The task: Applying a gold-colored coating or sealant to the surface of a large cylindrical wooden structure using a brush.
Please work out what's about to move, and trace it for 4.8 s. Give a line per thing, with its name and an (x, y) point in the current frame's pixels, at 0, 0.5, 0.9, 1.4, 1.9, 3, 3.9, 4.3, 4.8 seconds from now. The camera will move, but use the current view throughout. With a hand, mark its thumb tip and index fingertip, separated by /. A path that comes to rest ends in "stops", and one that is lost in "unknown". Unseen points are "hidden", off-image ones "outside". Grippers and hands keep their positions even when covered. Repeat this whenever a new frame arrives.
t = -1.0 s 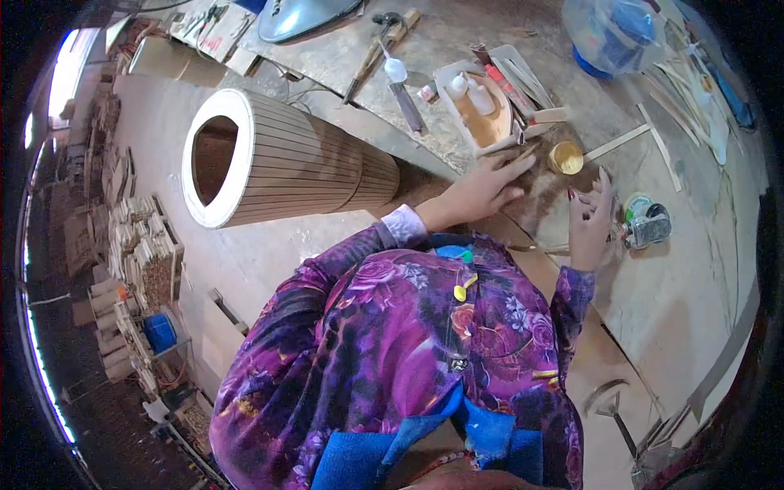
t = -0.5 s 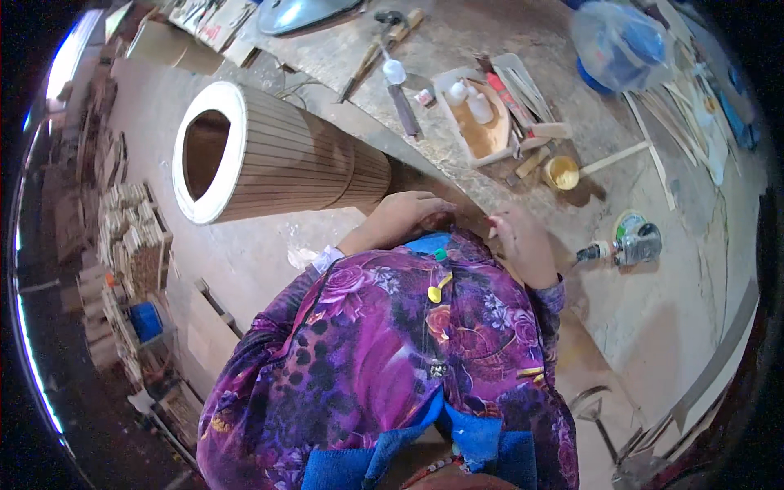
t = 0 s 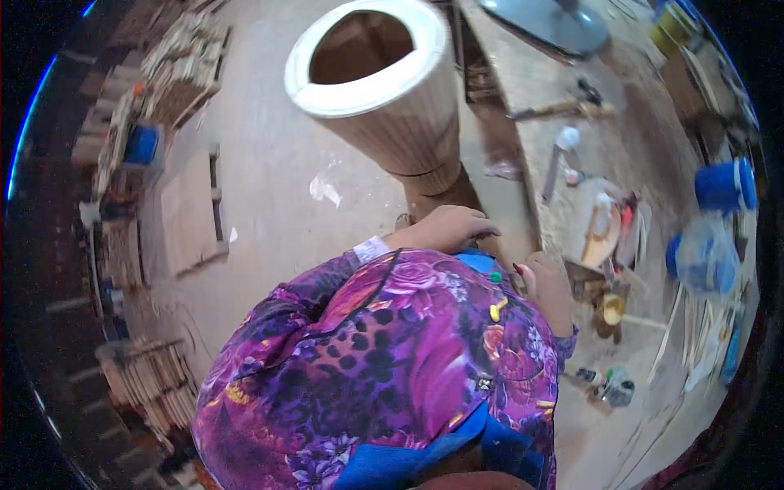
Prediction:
large slatted wooden cylinder with white rim: (390, 98) (390, 98) (390, 98) (390, 98) (390, 98) (376, 90) (373, 83) (346, 79) (328, 81)
left hand: (476, 242)/(496, 233) (428, 184)/(442, 164) (366, 151)/(343, 132) (329, 149)/(300, 132) (325, 96)/(330, 60) (362, 125)/(349, 116) (348, 124)/(344, 108) (337, 120)/(338, 98) (326, 114)/(334, 86)
right hand: (521, 269)/(521, 267) (476, 200)/(477, 161) (423, 144)/(446, 138) (368, 132)/(386, 127) (472, 91)/(508, 93) (408, 44)/(439, 18) (380, 136)/(366, 89) (366, 127)/(350, 80) (367, 138)/(357, 100)

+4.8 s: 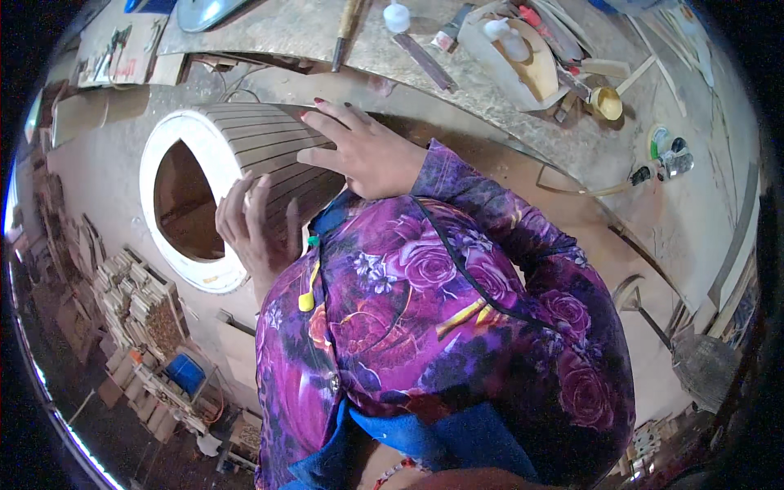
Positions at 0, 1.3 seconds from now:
right hand: (349, 173)/(300, 159) (379, 145)/(332, 124)

